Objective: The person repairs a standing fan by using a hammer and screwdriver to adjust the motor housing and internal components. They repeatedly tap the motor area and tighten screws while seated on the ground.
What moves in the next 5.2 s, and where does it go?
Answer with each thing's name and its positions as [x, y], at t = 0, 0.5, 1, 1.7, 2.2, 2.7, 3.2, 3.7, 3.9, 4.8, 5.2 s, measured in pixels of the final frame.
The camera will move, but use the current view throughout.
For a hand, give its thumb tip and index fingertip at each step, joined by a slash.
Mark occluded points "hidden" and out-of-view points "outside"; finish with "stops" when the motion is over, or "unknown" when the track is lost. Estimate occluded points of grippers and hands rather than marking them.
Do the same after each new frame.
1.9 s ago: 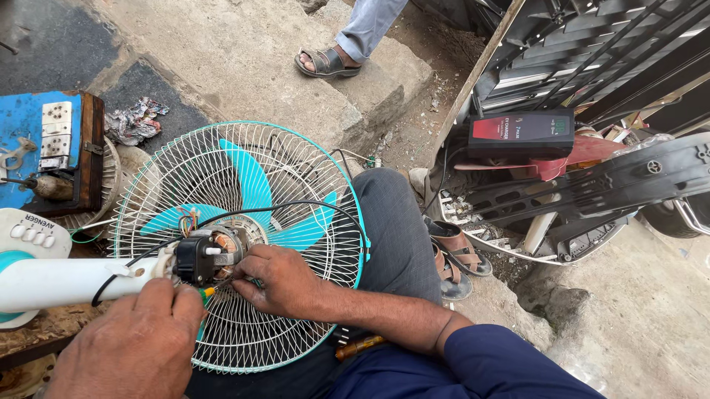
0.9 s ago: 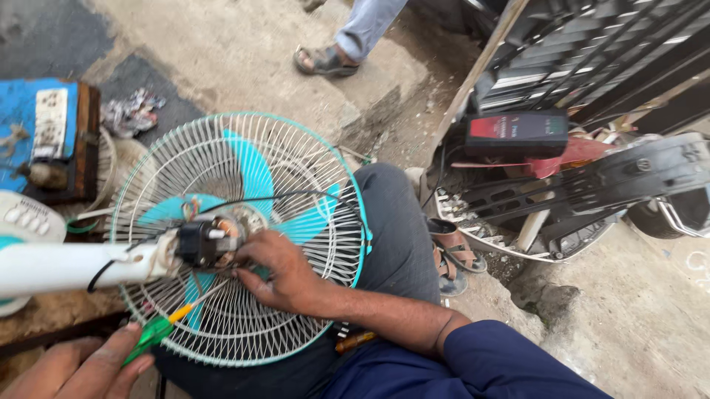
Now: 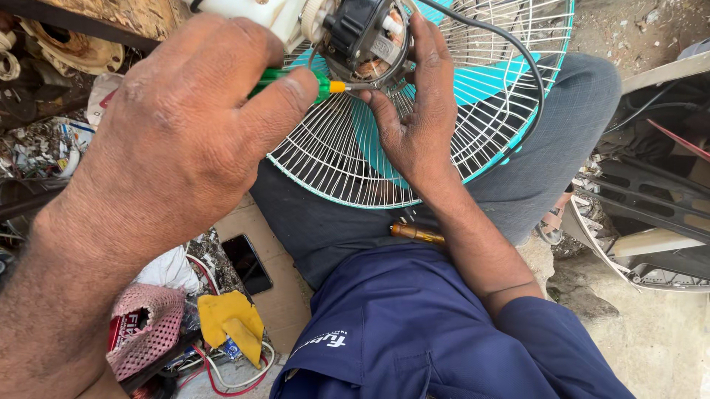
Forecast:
white and turquoise fan: [379, 47] [409, 79] [412, 69] [414, 69] [411, 72] [412, 67] [410, 64] [400, 62] [399, 62] [410, 77] [395, 51]
left hand: [279, 110]/[304, 80] [331, 126]/[322, 118] [320, 104]/[308, 95] [278, 98]/[268, 89] [321, 113]/[330, 90] [379, 139]/[363, 108] [337, 127]/[335, 112] [308, 124]/[320, 102] [324, 121]/[335, 94] [349, 140]/[335, 123] [350, 131]/[339, 119]
right hand: [365, 91]/[421, 29] [378, 91]/[417, 44] [381, 92]/[403, 61] [378, 95]/[430, 39] [385, 86]/[432, 25] [377, 87]/[422, 30] [374, 84]/[429, 27] [379, 90]/[429, 32] [379, 91]/[422, 46] [385, 83]/[421, 35] [381, 81]/[431, 15]

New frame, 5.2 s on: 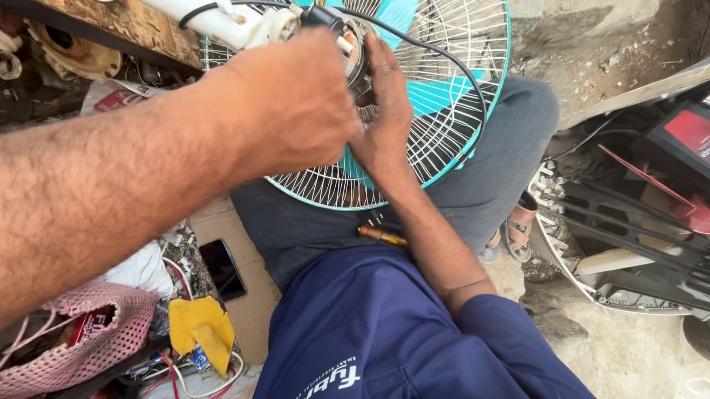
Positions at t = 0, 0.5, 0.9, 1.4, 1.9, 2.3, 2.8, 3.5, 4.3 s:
white and turquoise fan: [349, 67] [353, 72] [329, 63] [322, 63] [324, 64] [325, 65] [322, 62] [321, 62] [321, 55]
left hand: [299, 127]/[291, 116] [327, 107]/[326, 85] [272, 122]/[285, 103] [270, 107]/[259, 91] [256, 100]/[267, 92] [264, 93]/[262, 87] [277, 105]/[278, 96] [267, 103]/[253, 94] unknown
right hand: [340, 92]/[376, 37] [341, 110]/[364, 74] [315, 108]/[314, 94] [304, 107]/[312, 97] [307, 110]/[319, 94] [310, 108]/[322, 100] [312, 110]/[324, 103] [313, 110]/[324, 104] [346, 127]/[355, 113]

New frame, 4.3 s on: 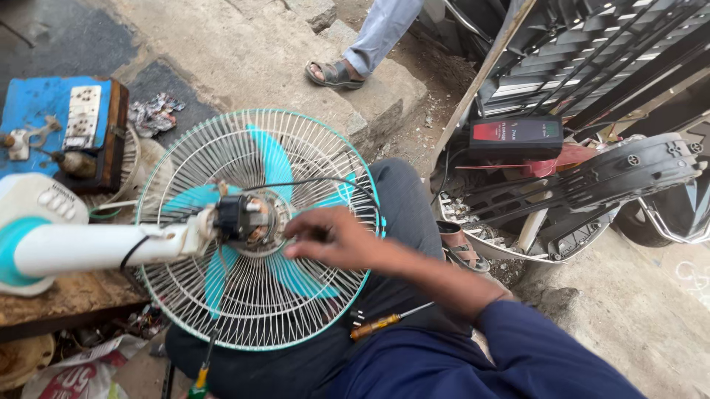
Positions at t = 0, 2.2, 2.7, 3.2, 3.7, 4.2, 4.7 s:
amber-handled screwdriver: [383, 323] [383, 323] [383, 323] [379, 326] [385, 323] [205, 243] [168, 241]
right hand: [301, 249]/[301, 237] [404, 303]/[430, 308] [404, 302]/[431, 307] [402, 318]/[390, 310] [403, 323]/[390, 318] [228, 274]/[202, 229] [228, 259]/[146, 198]

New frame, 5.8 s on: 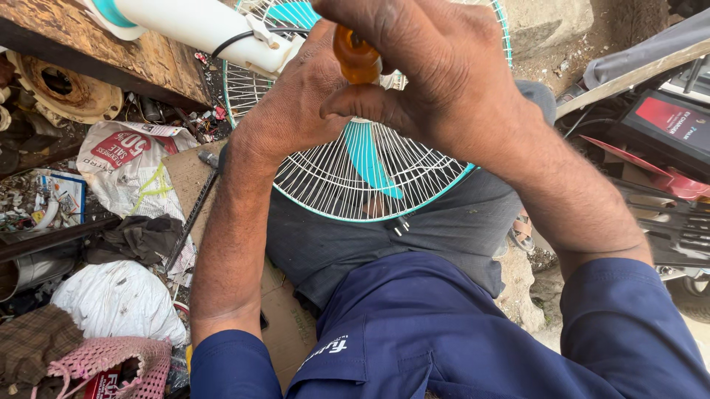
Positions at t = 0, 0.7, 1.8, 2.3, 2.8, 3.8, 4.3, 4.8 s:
amber-handled screwdriver: [358, 58] hidden [368, 77] [358, 60] [367, 64] [357, 46] [368, 35] hidden
white and turquoise fan: [361, 83] [362, 86] [357, 85] [358, 78] [357, 79] [357, 78] [357, 80] [346, 84]
left hand: [373, 94]/[378, 62] [375, 103]/[383, 80] [383, 113]/[377, 83] [379, 107]/[375, 73] [382, 108]/[370, 80] [382, 96]/[371, 77] [387, 105]/[370, 86] [373, 92]/[374, 64]
right hand: [350, 112]/[346, 9] [369, 46]/[362, 94] outside/[351, 57] outside/[339, 46] outside/[356, 61] outside/[330, 17] [360, 6]/[359, 62] outside/[316, 7]

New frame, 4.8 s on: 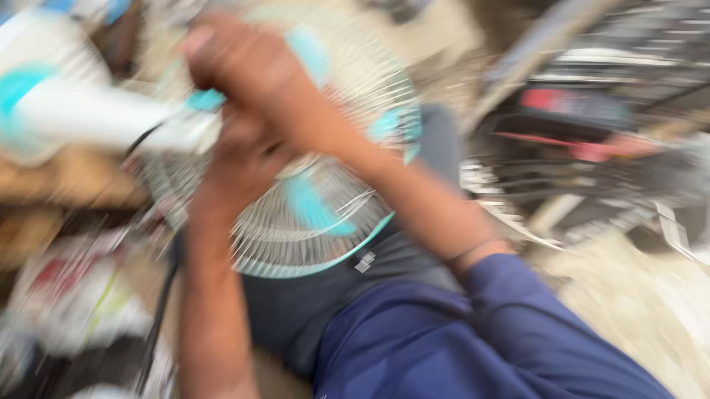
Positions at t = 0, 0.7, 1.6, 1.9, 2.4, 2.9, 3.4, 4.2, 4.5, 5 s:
amber-handled screwdriver: hidden hidden hidden [270, 121] [266, 132] [286, 102] [263, 94] [259, 92] [257, 92] [229, 109]
left hand: [298, 145]/[291, 121] [296, 145]/[285, 109] [292, 145]/[285, 128] [299, 159]/[289, 124] [298, 155]/[282, 109] [314, 162]/[292, 143] [308, 145]/[299, 131] [301, 143]/[293, 119] [291, 142]/[289, 125] [290, 147]/[281, 128]
right hand: [204, 46]/[220, 89] [195, 51]/[211, 106] [178, 49]/[195, 101] [211, 78]/[237, 141] [217, 86]/[261, 131] [265, 71]/[272, 120] [249, 53]/[252, 107] [234, 37]/[248, 94] [215, 21]/[230, 92] [197, 64]/[208, 104]

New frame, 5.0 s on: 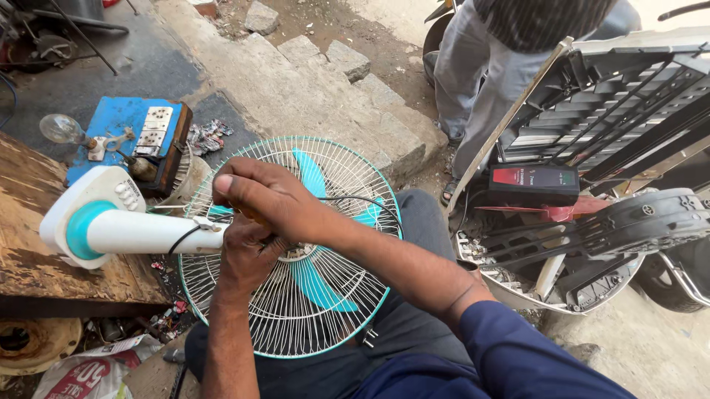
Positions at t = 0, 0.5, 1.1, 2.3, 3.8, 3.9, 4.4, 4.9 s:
amber-handled screwdriver: [251, 213] [260, 218] [280, 214] [268, 215] [271, 236] [265, 226] [260, 233] [254, 235]
left hand: [296, 239]/[289, 224] [296, 232]/[291, 225] [308, 241]/[299, 229] [320, 248]/[304, 237] [307, 254]/[301, 237] stops
right hand: [231, 185]/[234, 211] [249, 180]/[255, 211] [250, 193]/[282, 227] [269, 185]/[278, 218] [254, 218]/[259, 245] [255, 207]/[262, 226] [241, 202]/[244, 234] [224, 215]/[236, 241]

